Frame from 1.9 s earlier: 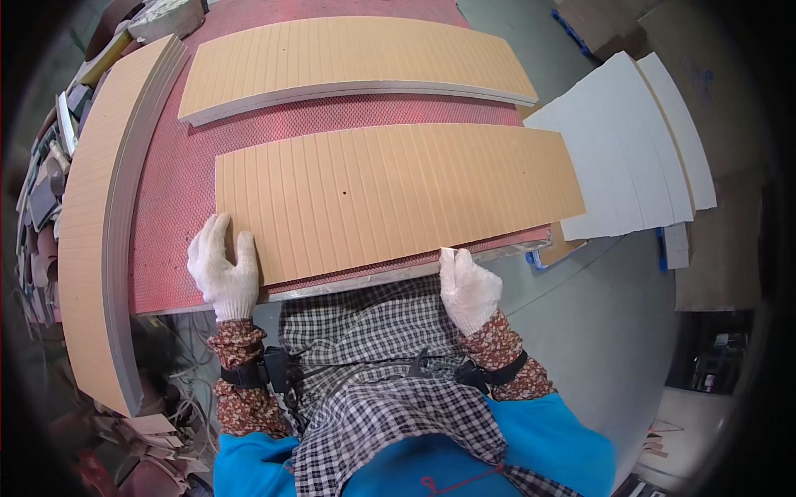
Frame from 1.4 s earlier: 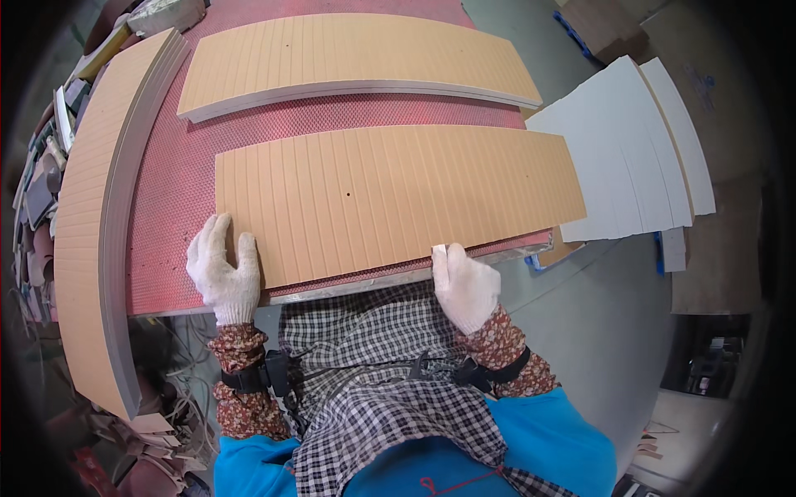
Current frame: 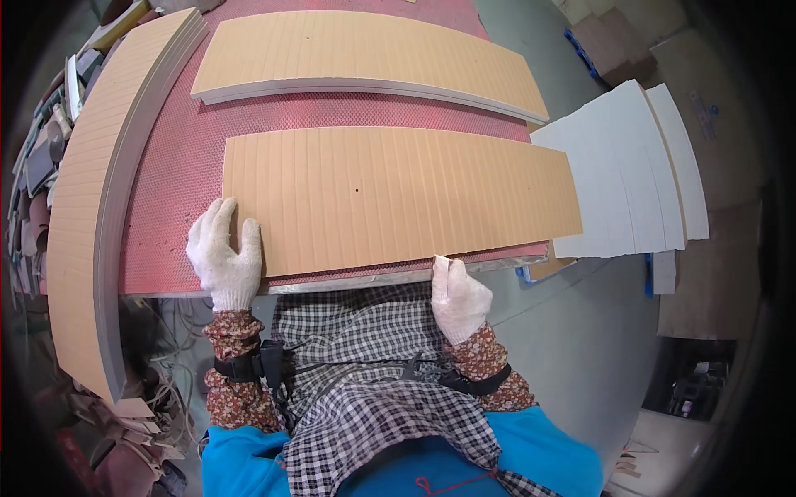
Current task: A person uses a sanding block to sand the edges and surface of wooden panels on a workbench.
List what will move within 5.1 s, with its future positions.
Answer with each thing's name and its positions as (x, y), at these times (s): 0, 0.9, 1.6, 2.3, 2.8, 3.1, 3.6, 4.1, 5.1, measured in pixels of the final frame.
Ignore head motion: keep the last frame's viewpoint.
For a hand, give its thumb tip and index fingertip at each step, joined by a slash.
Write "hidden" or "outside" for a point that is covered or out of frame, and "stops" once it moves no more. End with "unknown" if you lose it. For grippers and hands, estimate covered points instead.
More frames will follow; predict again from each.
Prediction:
small white sanding block: (442, 262) (417, 149) (417, 155) (422, 262) (408, 181) (395, 112) (408, 157) (422, 258) (388, 109)
right hand: (438, 267)/(445, 271) (418, 152)/(427, 163) (417, 159)/(426, 168) (421, 274)/(423, 257) (411, 190)/(417, 195) (394, 116)/(404, 124) (410, 170)/(415, 172) (420, 263)/(428, 268) (385, 118)/(393, 120)

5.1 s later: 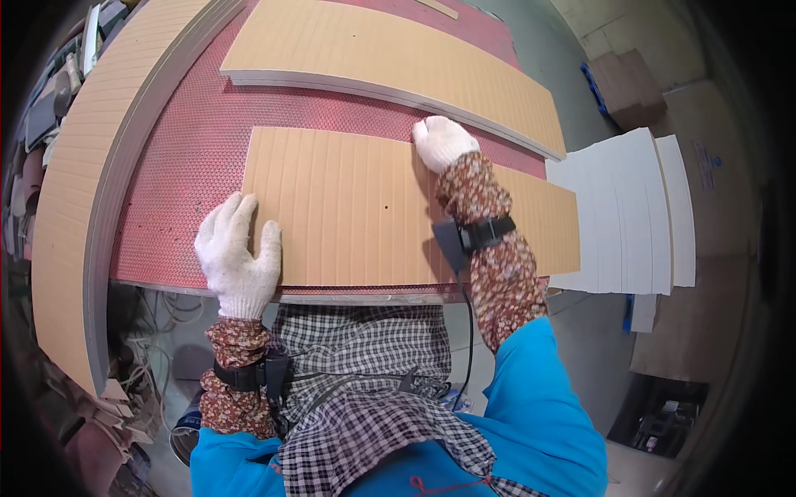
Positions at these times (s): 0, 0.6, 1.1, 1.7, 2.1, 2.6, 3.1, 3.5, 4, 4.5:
small white sanding block: (419, 124) (426, 218) (416, 283) (413, 211) (407, 119) (413, 200) (410, 283) (401, 273) (401, 124) (405, 172)
right hand: (416, 133)/(421, 135) (426, 226)/(430, 232) (413, 290)/(421, 285) (412, 221)/(421, 226) (408, 125)/(411, 129) (415, 213)/(420, 217) (405, 289)/(412, 289) (401, 284)/(406, 277) (402, 130)/(407, 137) (403, 179)/(411, 191)

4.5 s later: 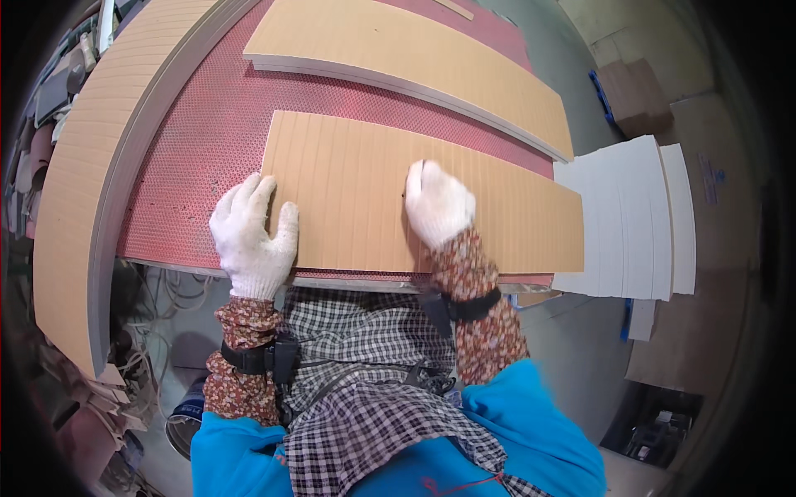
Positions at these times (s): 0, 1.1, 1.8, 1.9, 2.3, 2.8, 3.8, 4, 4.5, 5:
grooved tan wooden panel: (437, 201) (455, 198) (454, 200) (454, 198) (451, 194) stops
small white sanding block: (417, 165) (427, 258) (414, 234) (414, 199) (408, 109) (419, 209) (406, 223) (411, 158) (410, 124) (413, 267)
left hand: (285, 209)/(267, 181) (308, 224)/(291, 186) (307, 228)/(291, 193) (310, 228)/(294, 193) (309, 229)/(295, 194) (307, 224)/(294, 191) (305, 225)/(293, 192) (311, 227)/(299, 192) stops
right hand: (415, 172)/(421, 183) (427, 271)/(430, 258) (415, 246)/(419, 251) (416, 208)/(420, 218) (410, 119)/(411, 125) (419, 214)/(427, 230) (409, 228)/(416, 240) (410, 165)/(419, 173) (408, 129)/(415, 138) (408, 270)/(419, 286)

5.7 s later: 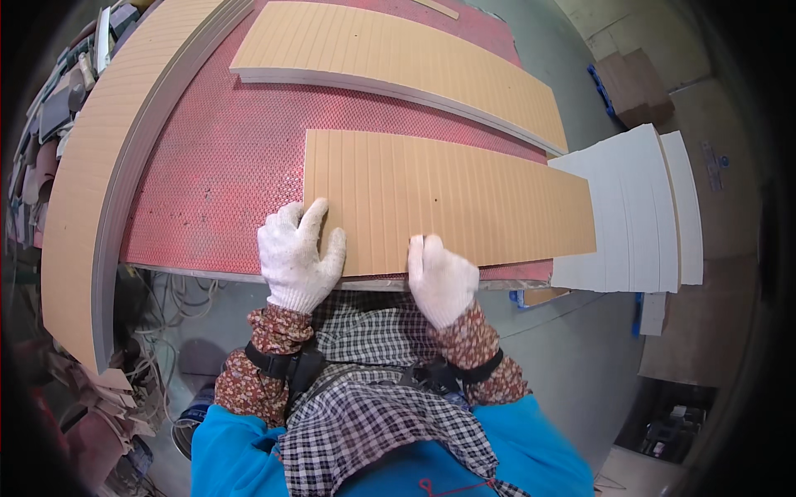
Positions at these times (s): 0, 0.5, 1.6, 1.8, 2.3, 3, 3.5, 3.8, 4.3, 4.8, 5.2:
small white sanding block: (417, 241) (408, 118) (409, 276) (410, 275) (401, 164) (405, 185) (406, 280) (400, 275) (397, 173) (393, 116) (398, 231)
right hand: (415, 245)/(425, 257) (403, 121)/(413, 132) (406, 280)/(418, 290) (406, 282)/(414, 285) (404, 171)/(410, 182) (406, 196)/(412, 199) (400, 284)/(412, 294) (395, 281)/(405, 287) (396, 179)/(404, 188) (391, 122)/(401, 129) (394, 240)/(402, 246)

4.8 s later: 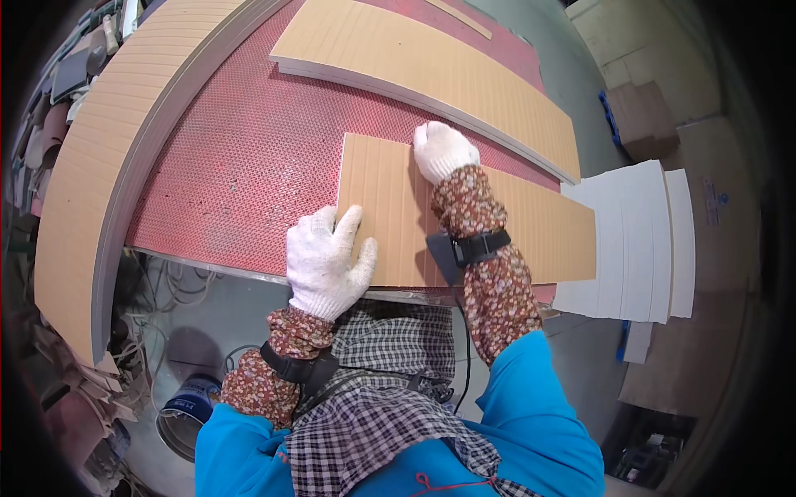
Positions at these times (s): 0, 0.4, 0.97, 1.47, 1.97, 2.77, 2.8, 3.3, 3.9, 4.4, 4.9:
small white sanding block: (420, 128) (418, 242) (405, 285) (411, 203) (407, 122) (410, 281) (412, 281) (403, 270) (409, 124) (408, 173) (398, 274)
left hand: (365, 245)/(355, 210) (363, 241)/(351, 206) (363, 240)/(352, 207) (364, 243)/(352, 207) (363, 244)/(352, 210) (365, 238)/(354, 208) (365, 239)/(354, 208) (356, 234)/(354, 207) (359, 239)/(359, 211) (356, 239)/(358, 212) (354, 272)/(349, 226)
right hand: (419, 133)/(426, 142) (414, 251)/(420, 257) (401, 292)/(408, 292) (410, 211)/(414, 218) (410, 125)/(414, 136) (407, 290)/(413, 279) (408, 290)/(413, 278) (402, 278)/(408, 280) (409, 124)/(415, 134) (406, 176)/(415, 188) (394, 278)/(408, 292)

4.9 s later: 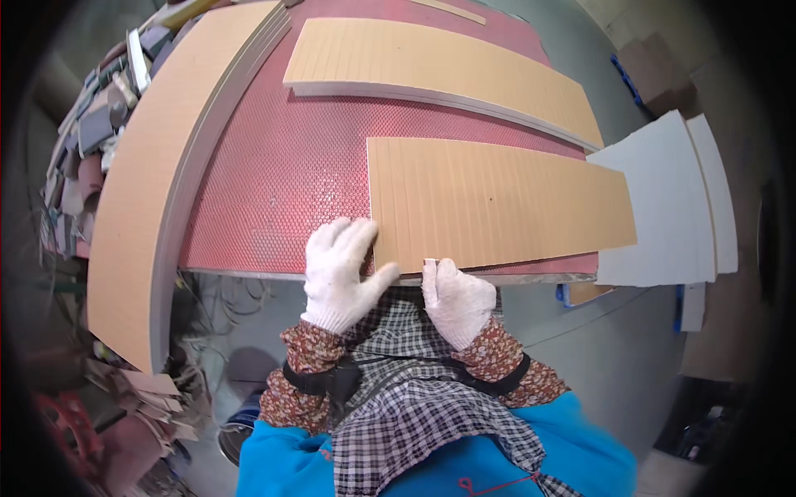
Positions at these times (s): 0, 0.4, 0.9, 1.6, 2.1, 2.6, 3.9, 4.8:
grooved tan wooden panel: (500, 200) (519, 204) (548, 203) stops
small white sanding block: (430, 265) (448, 267) (491, 262) (479, 258) (454, 135) (470, 186) (455, 169) (472, 264)
left hand: (387, 268)/(375, 225) (406, 285)/(402, 239) (448, 283)/(445, 238) (448, 283)/(443, 242) unknown
right hand: (427, 269)/(443, 281) (450, 280)/(454, 280) (487, 268)/(495, 273) (477, 265)/(486, 273) (458, 140)/(462, 147) (470, 193)/(478, 204) (455, 175)/(464, 186) (471, 266)/(482, 282)

